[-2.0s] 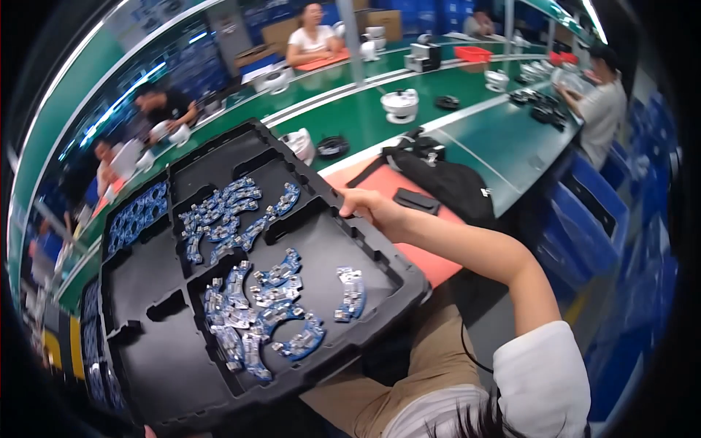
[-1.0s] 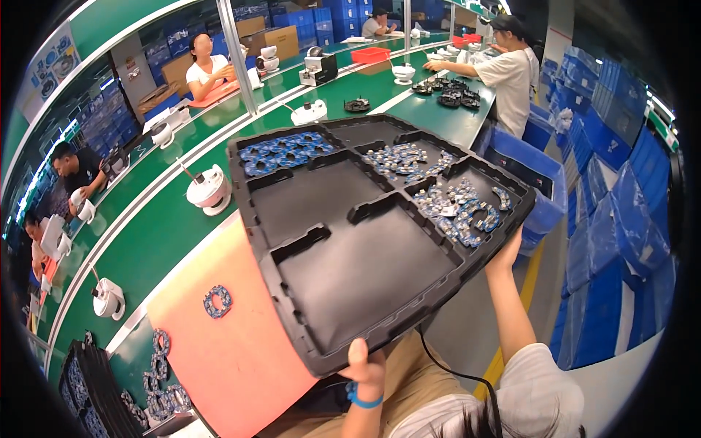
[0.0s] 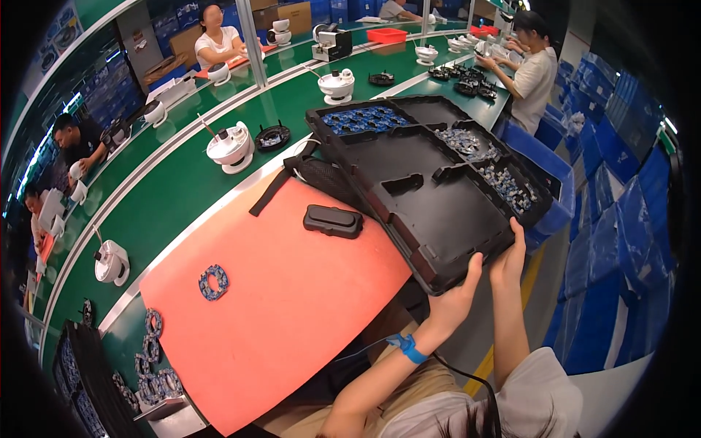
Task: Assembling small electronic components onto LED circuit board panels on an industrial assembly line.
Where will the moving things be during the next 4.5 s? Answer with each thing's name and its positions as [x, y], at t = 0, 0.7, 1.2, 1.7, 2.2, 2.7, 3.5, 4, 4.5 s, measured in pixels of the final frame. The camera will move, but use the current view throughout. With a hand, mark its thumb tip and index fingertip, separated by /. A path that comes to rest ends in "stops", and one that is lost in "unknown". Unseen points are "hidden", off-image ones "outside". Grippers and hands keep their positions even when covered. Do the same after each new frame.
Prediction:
black compartment tray: [429, 175] [445, 169] [447, 169] [446, 176] [438, 178] [439, 199] stops
blue ring circuit board: [214, 283] [214, 283] [214, 283] [214, 283] [214, 283] [214, 283] [261, 430] [330, 436] [446, 297]
left hand: [480, 260]/[474, 247] [464, 296]/[459, 268] [368, 352]/[370, 336] [366, 367]/[367, 342] [371, 372]/[370, 351] [260, 421]/[239, 410] outside outside [341, 419]/[328, 414]
right hand: [517, 218]/[501, 209] [513, 221]/[512, 213] [526, 221]/[524, 214] [527, 236]/[526, 224] [530, 239]/[543, 224] [272, 358]/[242, 327] outside outside [462, 291]/[459, 291]

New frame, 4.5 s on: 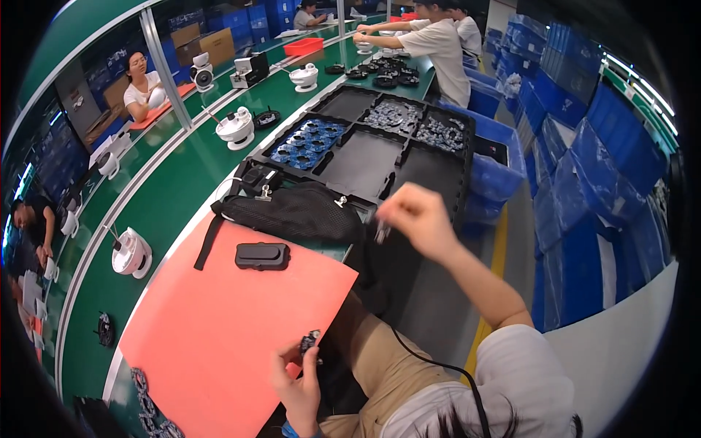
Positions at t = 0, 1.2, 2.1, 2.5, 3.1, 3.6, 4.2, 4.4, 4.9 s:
blue ring circuit board: [381, 230] [432, 198] [428, 196] [428, 196] [428, 196] [428, 196] [428, 196] hidden hidden
blue ring circuit board: hidden hidden [172, 428] [192, 417] [260, 381] [310, 369] [352, 248] [418, 189] [434, 184]
left hand: [314, 349]/[301, 345] [286, 361]/[273, 352] [201, 417]/[176, 416] [207, 420]/[198, 412] [271, 393]/[277, 392] [321, 378]/[315, 372] [311, 374]/[295, 361] [291, 382]/[280, 370] [265, 405]/[255, 396]
right hand: [384, 213]/[383, 215] [444, 199]/[449, 198] [275, 336]/[264, 329] [272, 338]/[264, 333] [278, 370]/[270, 360] [324, 358]/[318, 358] [374, 239]/[372, 237] [419, 176]/[421, 177] [451, 170]/[456, 171]

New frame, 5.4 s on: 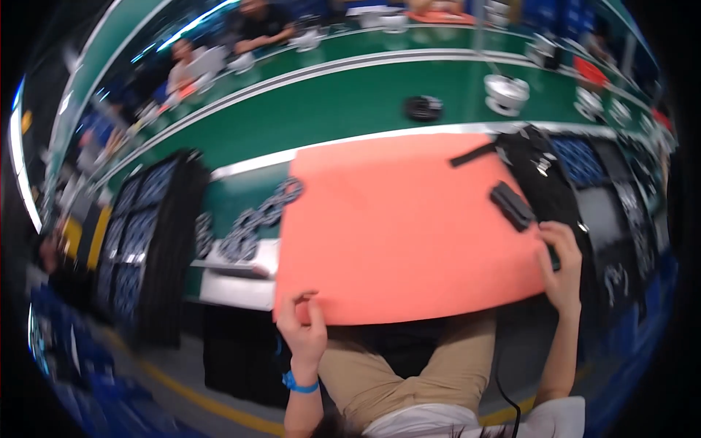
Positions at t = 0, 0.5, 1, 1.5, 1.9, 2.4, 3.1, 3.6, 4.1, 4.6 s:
blue ring circuit board: hidden hidden hidden [398, 253] [425, 255] [423, 262] [491, 284] [585, 219] [592, 221] [592, 221]
blue figure-eight circuit board panel: [242, 235] [242, 235] [229, 219] [422, 238] [443, 240] [443, 240] [443, 240] [443, 240] [445, 243] [450, 269]
left hand: [309, 301]/[308, 292] [252, 244]/[218, 228] [234, 229]/[218, 221] [408, 230]/[398, 223] [415, 232]/[407, 224] [414, 268]/[406, 254] [457, 297]/[461, 280] [420, 269]/[400, 234] [430, 275]/[416, 236] [429, 258]/[427, 241]
right hand: [544, 252]/[543, 239] [443, 282]/[439, 259] [444, 283]/[441, 262] [452, 216]/[442, 210] [457, 228]/[464, 215] [442, 265]/[436, 248] [511, 292]/[507, 287] [593, 210]/[593, 214] [561, 217]/[559, 206] [468, 258]/[466, 251]

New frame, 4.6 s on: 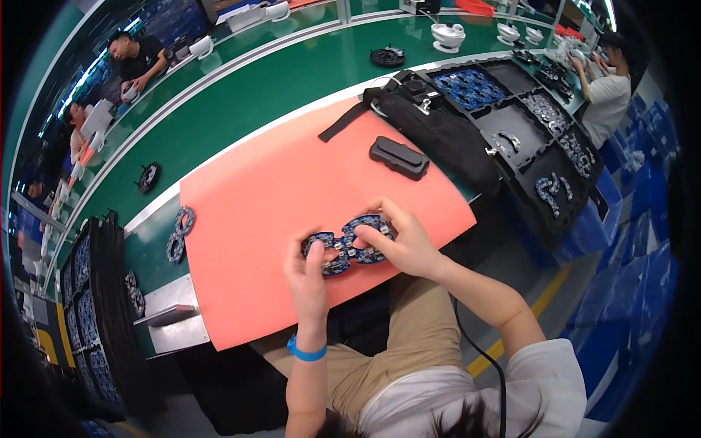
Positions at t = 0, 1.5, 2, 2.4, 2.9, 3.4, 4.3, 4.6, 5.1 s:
blue figure-eight circuit board panel: [347, 245] [416, 311] [420, 290] [368, 263] [338, 272] [340, 262] [481, 191] [500, 206] [510, 227]
left hand: [322, 242]/[316, 226] [409, 300]/[419, 302] [408, 255]/[414, 247] [349, 235]/[341, 218] [315, 250]/[314, 243] [313, 251]/[318, 244] [458, 194]/[457, 183] [493, 226]/[492, 213] [504, 236]/[508, 226]
right hand: [360, 229]/[357, 221] [444, 255]/[441, 279] [468, 236]/[468, 239] [589, 151]/[587, 161] [584, 147]/[584, 155] [553, 109]/[557, 115] [500, 194]/[489, 192] [511, 189]/[500, 194] [562, 145]/[556, 149]

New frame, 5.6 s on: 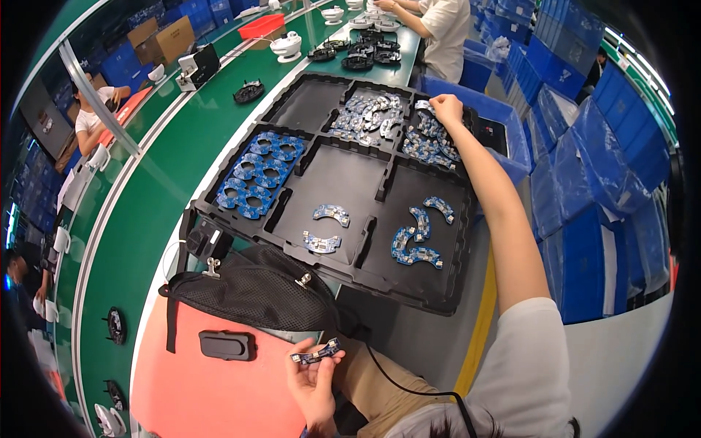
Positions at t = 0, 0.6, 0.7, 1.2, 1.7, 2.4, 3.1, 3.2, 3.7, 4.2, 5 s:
blue figure-eight circuit board panel: [315, 353] [340, 343] [330, 346] [309, 351] [326, 349] [310, 232] hidden hidden hidden hidden hidden
blue figure-eight circuit board panel: outside outside outside outside outside outside outside outside outside outside [196, 433]
left hand: [327, 357]/[313, 342] [351, 353]/[312, 327] [340, 355]/[303, 332] [320, 356]/[286, 337] [331, 359]/[277, 333] [315, 368]/[271, 348] [299, 376]/[276, 367] [301, 381]/[279, 373] [293, 395]/[272, 387] outside outside
right hand: [430, 99]/[433, 101] [355, 323]/[336, 316] [356, 271]/[346, 261] [449, 123]/[443, 122] [380, 156]/[374, 154] [315, 211]/[307, 205] [381, 91]/[383, 89] [375, 89]/[377, 88] [195, 276]/[191, 275] [196, 403]/[190, 399] [188, 403]/[184, 401]

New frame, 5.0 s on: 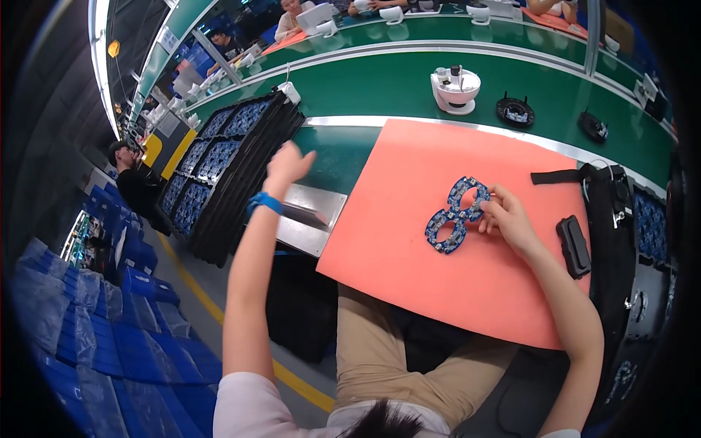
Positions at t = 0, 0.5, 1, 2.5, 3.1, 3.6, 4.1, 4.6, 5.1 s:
blue figure-eight circuit board panel: [294, 149] [305, 128] [481, 191] [463, 177] [455, 230] [464, 238] [477, 307] [465, 353] [477, 350]
left hand: [315, 157]/[292, 150] [316, 153]/[292, 130] [471, 205]/[469, 171] [445, 177]/[446, 187] [452, 254]/[465, 210] [463, 259]/[476, 220] [477, 333]/[484, 292] [472, 383]/[475, 338] [477, 352]/[495, 335]
right hand: [484, 202]/[479, 196] [490, 194]/[487, 191] [499, 156]/[485, 175] [459, 178]/[464, 168] unknown

